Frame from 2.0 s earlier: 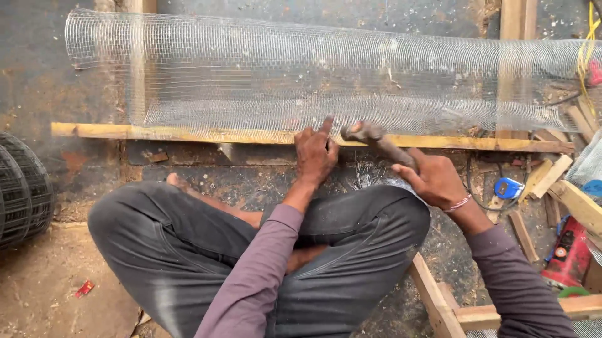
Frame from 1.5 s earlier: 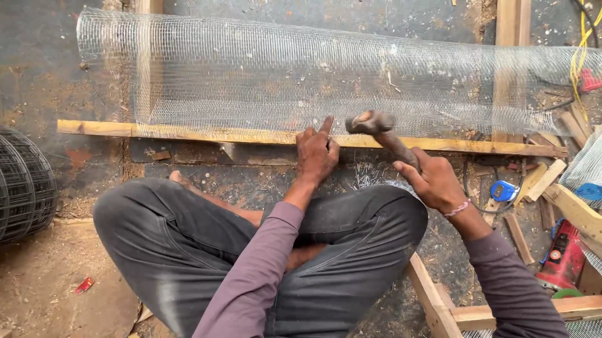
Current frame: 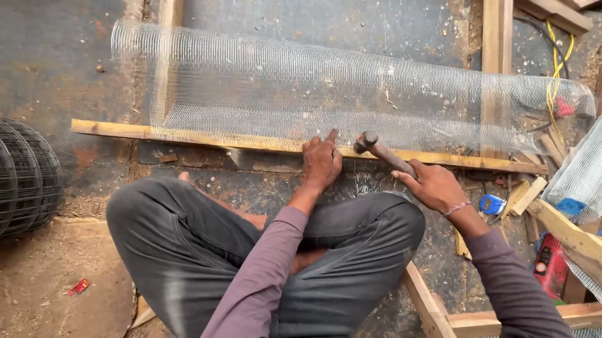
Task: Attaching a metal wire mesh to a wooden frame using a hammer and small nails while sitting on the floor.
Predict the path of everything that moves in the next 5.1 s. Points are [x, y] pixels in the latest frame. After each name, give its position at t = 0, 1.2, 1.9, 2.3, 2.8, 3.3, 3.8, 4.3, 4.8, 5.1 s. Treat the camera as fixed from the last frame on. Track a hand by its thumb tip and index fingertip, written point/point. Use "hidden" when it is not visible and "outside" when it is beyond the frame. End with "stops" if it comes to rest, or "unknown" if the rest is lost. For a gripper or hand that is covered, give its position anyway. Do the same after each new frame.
hammer with wooden handle: [388, 157] [409, 183] [425, 182] [424, 188] [429, 160] stops
wooden frame: [309, 146] [313, 133] [285, 104] [284, 108] [298, 111] [306, 110] [300, 108] stops
silver wire mesh sheet: [334, 94] [336, 81] [306, 59] [306, 63] [320, 68] [325, 71] [317, 69] [320, 69] [318, 70] [317, 73]
left hand: [336, 151]/[335, 131] [309, 138]/[321, 137] [315, 131]/[326, 112] [327, 127]/[334, 109] [343, 126]/[348, 117] [347, 123]/[353, 114] [349, 124]/[351, 119] [352, 129]/[354, 123] [352, 130]/[356, 119] [354, 136]/[358, 122]
right hand: [395, 175]/[410, 173] [413, 209]/[422, 220] [429, 206]/[439, 196] [425, 210]/[442, 200] unknown

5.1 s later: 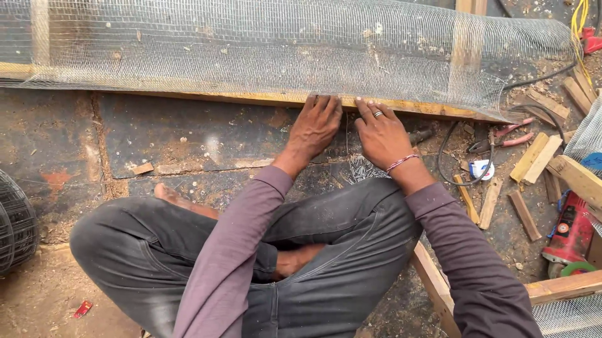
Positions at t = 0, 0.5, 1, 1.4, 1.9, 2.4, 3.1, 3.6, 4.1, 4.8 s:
silver wire mesh sheet: [280, 49] [276, 46] [277, 46] [275, 47] [263, 48] stops
small metal nail: hidden hidden [365, 106] [353, 98] [350, 97] [347, 97] [346, 99] [345, 99] [342, 99] hidden
left hand: [334, 118]/[337, 101] [334, 123]/[344, 99] [340, 126]/[347, 99] [335, 116]/[340, 100] [341, 105]/[342, 96] stops
right hand: [364, 131]/[364, 125] [364, 105]/[358, 101] [358, 98]/[353, 90] [354, 97]/[353, 93] [354, 100]/[353, 95] [353, 99]/[353, 94] [352, 98]/[352, 94] [352, 97]/[352, 94] [349, 98]/[347, 93] [402, 123]/[399, 114]

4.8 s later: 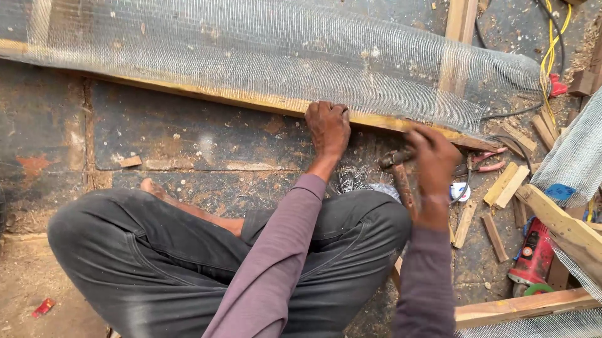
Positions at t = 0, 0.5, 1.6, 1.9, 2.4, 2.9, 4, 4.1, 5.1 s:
hammer with wooden handle: [402, 183] [400, 174] [389, 136] [376, 134] [372, 132] [368, 134] [388, 131] [387, 132] [384, 128]
left hand: [347, 115]/[342, 110] [347, 113]/[342, 109] [350, 115]/[344, 112] [349, 115]/[342, 113] [348, 113]/[342, 112] [348, 116]/[341, 114] [331, 118]/[340, 84] stops
right hand: [401, 141]/[399, 132] [395, 186]/[416, 175] [383, 140]/[382, 137] [370, 133]/[379, 125] [366, 136]/[376, 131] [368, 135]/[380, 132] [383, 146]/[388, 133] [392, 139]/[397, 122] [381, 139]/[391, 129]

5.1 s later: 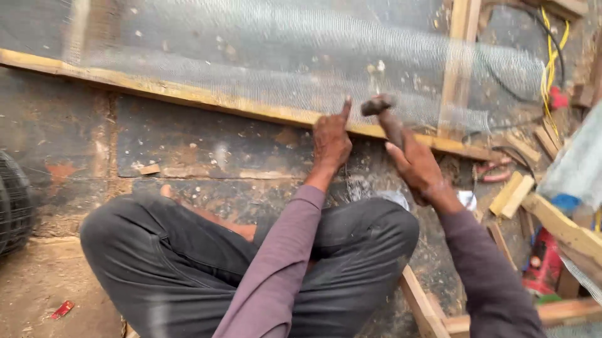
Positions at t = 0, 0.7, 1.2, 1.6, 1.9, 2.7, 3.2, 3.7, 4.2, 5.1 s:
hammer with wooden handle: [394, 134] [380, 141] [372, 134] [386, 139] [392, 133] [425, 188] [417, 212] stops
wooden frame: [249, 108] [249, 108] [249, 108] [249, 108] [249, 108] [249, 108] [279, 136] [293, 124] [290, 130] [286, 125]
silver wire mesh sheet: [292, 61] [292, 61] [292, 61] [292, 61] [292, 61] [292, 61] [304, 85] [314, 70] [314, 75] [306, 70]
left hand: [339, 128]/[351, 96] [340, 129]/[351, 98] [342, 131]/[348, 105] [341, 129]/[347, 104] [339, 127]/[343, 99] [321, 170]/[319, 153] [214, 109]/[161, 86] [190, 111]/[171, 87] [188, 120]/[161, 89] [240, 130]/[219, 116]
right hand: [390, 146]/[400, 137] [392, 152]/[400, 131] [376, 156]/[388, 143] [384, 158]/[394, 145] [383, 148]/[392, 139] [419, 202]/[437, 192] [475, 180]/[496, 181] unknown

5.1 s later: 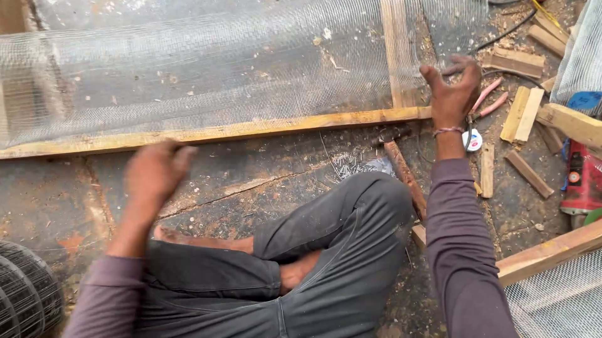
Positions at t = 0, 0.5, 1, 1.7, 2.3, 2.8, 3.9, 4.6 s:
silver wire mesh sheet: [235, 70] [242, 69] [240, 77] [246, 83] [242, 83] [228, 91] [221, 94] [221, 95]
left hand: [192, 150]/[169, 144] [331, 117]/[337, 96] [339, 136]/[338, 131] [340, 134]/[345, 110] [340, 132]/[347, 107] [337, 133]/[346, 109] [336, 139]/[346, 107] [336, 159]/[343, 110]
right hand: [422, 69]/[449, 67] [428, 53]/[470, 54] [423, 66]/[461, 75] [407, 116]/[416, 98] [408, 110]/[413, 104] [352, 167]/[344, 156] [349, 178]/[339, 165] [349, 177]/[341, 161]

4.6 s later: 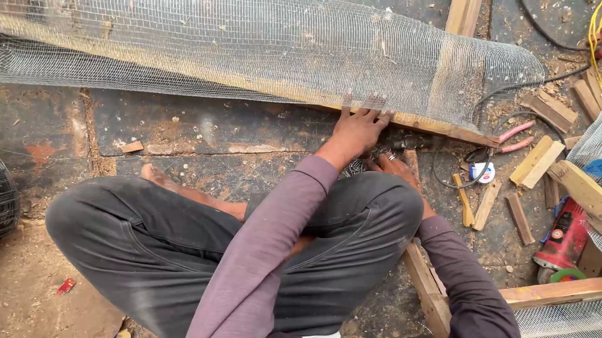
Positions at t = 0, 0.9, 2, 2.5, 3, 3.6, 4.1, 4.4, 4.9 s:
small metal nail: hidden hidden hidden [408, 148] [397, 155] hidden hidden hidden hidden
right hand: [370, 178]/[368, 160] [380, 164]/[383, 156] [378, 169]/[381, 163] [417, 148]/[413, 147] [411, 157]/[409, 156] [375, 161]/[380, 152] [368, 168]/[372, 153] [371, 159]/[374, 153] [366, 159]/[372, 151]

